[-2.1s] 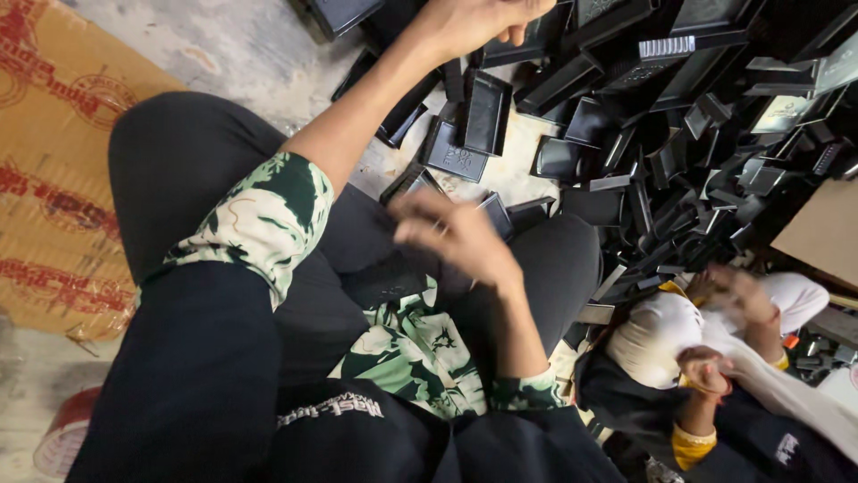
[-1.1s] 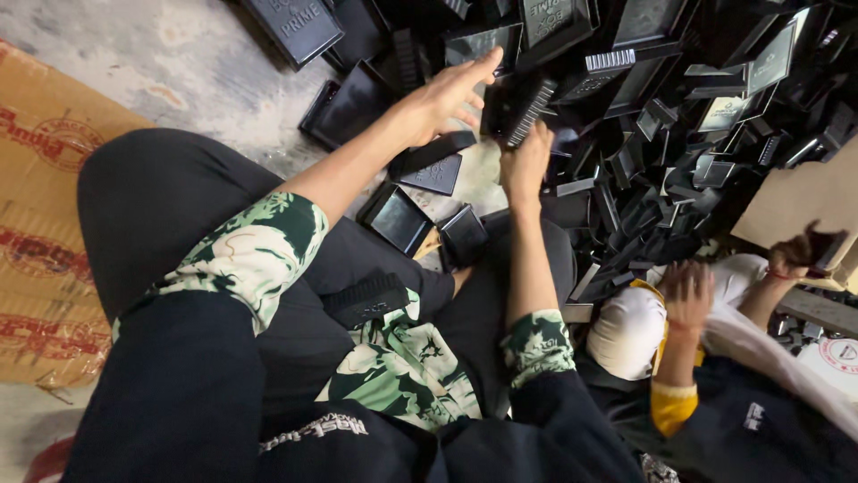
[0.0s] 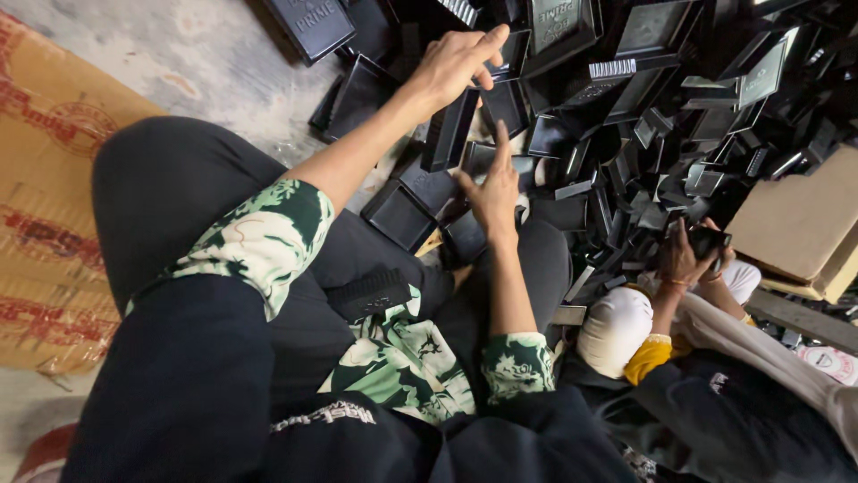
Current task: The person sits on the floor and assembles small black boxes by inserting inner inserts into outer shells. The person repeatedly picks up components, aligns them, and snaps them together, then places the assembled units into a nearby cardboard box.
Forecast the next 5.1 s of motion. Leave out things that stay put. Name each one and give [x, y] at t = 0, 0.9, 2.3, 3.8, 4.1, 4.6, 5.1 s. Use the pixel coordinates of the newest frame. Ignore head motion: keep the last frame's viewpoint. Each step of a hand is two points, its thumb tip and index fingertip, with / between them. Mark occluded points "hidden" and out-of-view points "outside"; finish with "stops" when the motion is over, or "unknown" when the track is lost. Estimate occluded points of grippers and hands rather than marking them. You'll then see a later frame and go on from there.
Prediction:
black embossed plastic box: [450, 130] [463, 144] [535, 116] [404, 222] stops
black plastic box insert: hidden hidden hidden [505, 113] [503, 112] [497, 150] [501, 105]
left hand: [502, 26]/[493, 64] [494, 28]/[497, 87] [531, 114]/[537, 70] [485, 141]/[490, 106] [489, 140]/[494, 106] [514, 133]/[523, 122] [499, 86]/[496, 71]
right hand: [461, 170]/[507, 119] [463, 145]/[489, 115] [519, 139]/[529, 123] [495, 182]/[509, 149] [497, 164]/[502, 139] [528, 139]/[509, 111] [465, 125]/[523, 73]

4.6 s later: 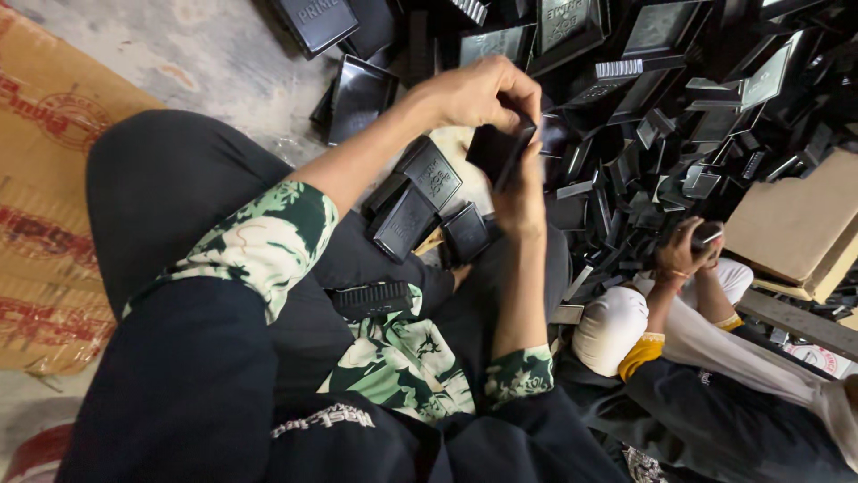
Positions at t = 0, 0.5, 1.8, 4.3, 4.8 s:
black plastic box insert: [499, 150] [503, 104] [469, 124] [392, 163] [392, 163]
left hand: [516, 133]/[525, 122] [502, 85]/[500, 70] [490, 25]/[497, 74] unknown
right hand: [531, 140]/[512, 110] [467, 123]/[526, 72] [482, 99]/[504, 61] [432, 129]/[438, 120] [433, 140]/[465, 80]

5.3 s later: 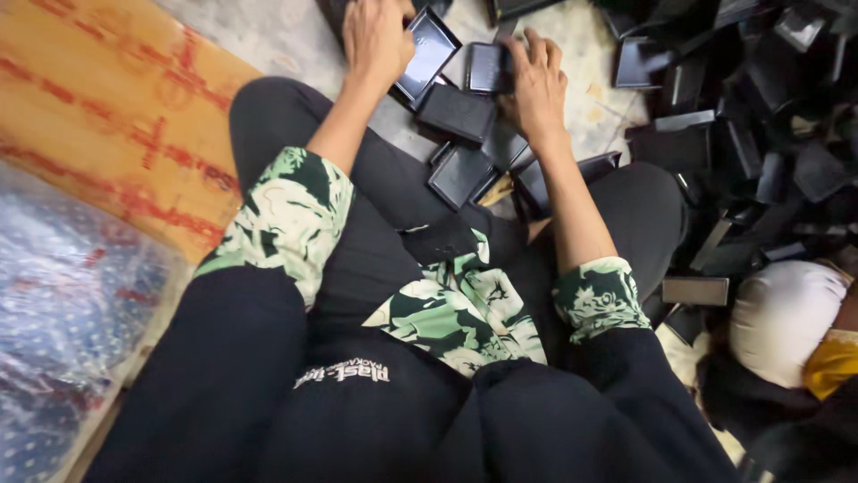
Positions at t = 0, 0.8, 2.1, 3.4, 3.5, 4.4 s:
black plastic box shell: hidden [380, 66] [325, 111] [424, 99] [416, 81] [375, 79]
black plastic box insert: [457, 114] [457, 114] [411, 64] hidden hidden hidden
small black plastic box: [489, 67] [559, 56] [598, 110] stops
right hand: [507, 102]/[508, 40] [547, 64]/[567, 36] [410, 80]/[422, 58] [418, 125]/[430, 69] [414, 127]/[425, 70] [470, 129]/[487, 75]

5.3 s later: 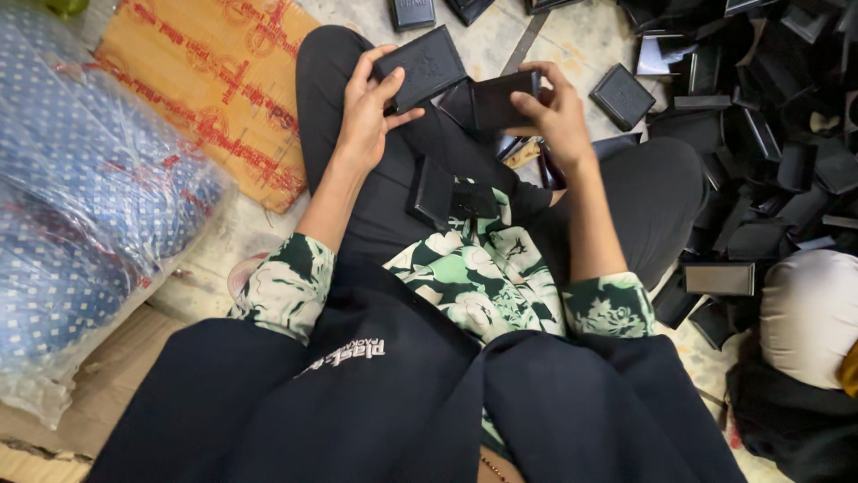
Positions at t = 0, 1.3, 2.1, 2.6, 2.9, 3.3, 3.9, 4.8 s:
black ribbed plastic box: [472, 201] [467, 152] [486, 104] outside outside [46, 40] outside hidden
black plastic box shell: [420, 67] [385, 87] [412, 79] outside outside hidden hidden hidden
left hand: [397, 72]/[394, 49] [388, 97]/[371, 61] [399, 91]/[401, 63] outside [64, 147]/[63, 128] [71, 79]/[61, 71] [285, 20]/outside outside
right hand: [512, 101]/[516, 73] [479, 182]/[478, 160] [494, 104]/[515, 52] outside [149, 183]/[100, 144] [480, 71]/[462, 57] [624, 150]/[628, 133] [537, 137]/[532, 117]

